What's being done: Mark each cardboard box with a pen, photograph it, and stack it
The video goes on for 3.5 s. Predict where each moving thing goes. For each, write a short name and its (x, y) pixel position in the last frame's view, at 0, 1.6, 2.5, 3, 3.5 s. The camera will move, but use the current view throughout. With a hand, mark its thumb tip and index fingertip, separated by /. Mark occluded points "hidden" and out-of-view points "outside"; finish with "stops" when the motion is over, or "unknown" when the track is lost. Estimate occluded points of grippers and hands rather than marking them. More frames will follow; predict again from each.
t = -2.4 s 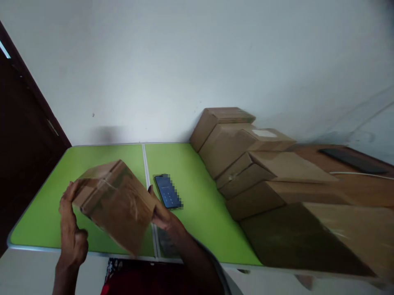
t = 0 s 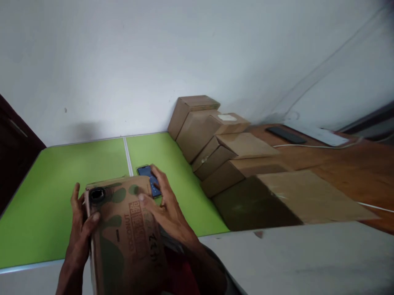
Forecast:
cardboard box with green and red print: (123, 238) (128, 246) (128, 247) (114, 241) (114, 235)
black and grey pen: hidden hidden (138, 214) (126, 169) (128, 177)
left hand: (96, 210)/(80, 185) (105, 232)/(92, 203) (107, 225)/(95, 202) (94, 226)/(90, 215) (93, 227)/(92, 216)
right hand: (136, 196)/(141, 169) (132, 201)/(127, 200) (120, 217)/(114, 220) (129, 180)/(131, 182) (141, 186)/(149, 177)

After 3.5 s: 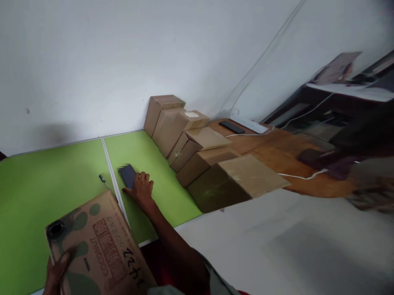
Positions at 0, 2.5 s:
cardboard box with green and red print: (98, 250) (88, 230)
black smartphone: (129, 178) (147, 178)
left hand: (73, 248)/(71, 234) (54, 226)/(60, 222)
right hand: (123, 189)/(131, 179) (148, 180)/(150, 179)

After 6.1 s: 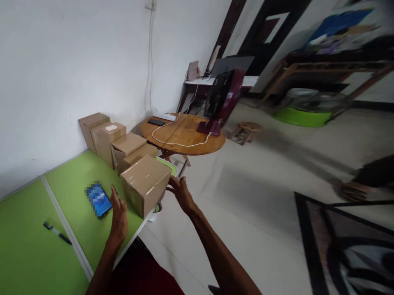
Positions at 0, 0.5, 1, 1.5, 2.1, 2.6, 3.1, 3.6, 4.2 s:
plain taped cardboard box: (146, 184) (107, 209) (51, 242) (22, 260) outside outside outside outside outside
left hand: (123, 200)/(113, 185) (88, 242)/(70, 214) outside outside outside outside outside (5, 294)/outside (12, 286)/outside
right hand: (179, 178)/(159, 175) (135, 198)/(122, 206) (92, 194)/(74, 218) outside/(42, 239) outside/(37, 274) outside/(23, 255) outside/(11, 260) (67, 249)/(65, 245) (26, 254)/(27, 253)

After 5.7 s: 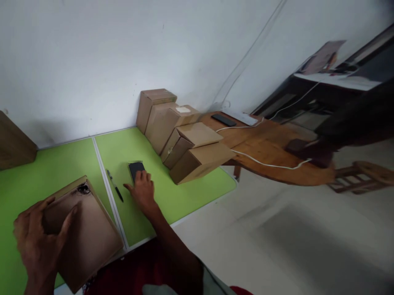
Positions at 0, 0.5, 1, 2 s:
plain taped cardboard box: (81, 234) (81, 234) (82, 249) (84, 237)
black smartphone: (139, 174) (141, 185) (94, 208) (136, 184)
right hand: (126, 186)/(133, 178) (135, 192)/(140, 190) (91, 237)/(92, 206) (137, 182)/(141, 190)

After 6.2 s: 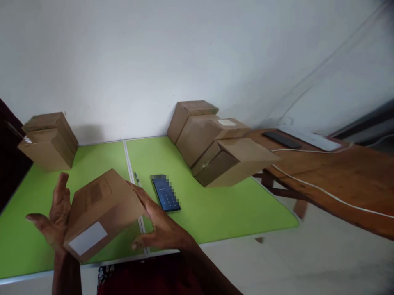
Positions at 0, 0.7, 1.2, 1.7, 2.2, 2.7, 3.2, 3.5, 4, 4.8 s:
cardboard box with white label and round mark: (103, 213) (121, 220) (108, 232) (106, 230) (117, 220) (129, 223) (125, 221) (126, 224) (105, 220) (109, 221)
black and grey pen: (137, 179) (137, 179) (137, 179) (140, 183) (154, 181) (138, 200) (150, 196) (137, 190) (136, 186) (140, 192)
left hand: (25, 210)/(60, 175) (80, 212)/(79, 177) (93, 211)/(73, 199) (91, 211)/(77, 206) (102, 209)/(91, 202) (120, 215)/(103, 197) (115, 213)/(98, 198) (114, 214)/(99, 200) (95, 214)/(82, 205) (98, 213)/(84, 204)
right hand: (124, 250)/(125, 182) (139, 187)/(126, 183) (94, 213)/(120, 180) (132, 191)/(137, 184) (136, 181)/(138, 187) (122, 197)/(116, 193) (132, 193)/(131, 199) (125, 187)/(124, 190) (135, 195)/(138, 196) (160, 203)/(165, 204)

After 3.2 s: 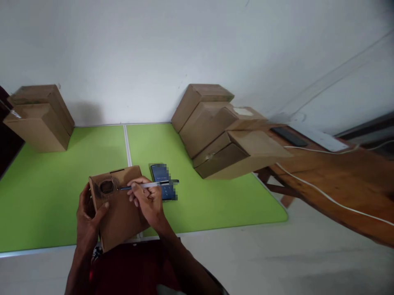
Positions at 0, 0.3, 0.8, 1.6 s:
cardboard box with white label and round mark: (119, 207) (120, 210) (99, 205) (103, 205)
black and grey pen: (148, 185) (135, 178) (132, 173) (136, 178)
left hand: (109, 199)/(92, 183) (108, 200)/(93, 184) (89, 199)/(75, 189) (91, 198)/(78, 188)
right hand: (128, 180)/(127, 187) (121, 174)/(120, 177) (130, 181)/(134, 182) (156, 191)/(161, 191)

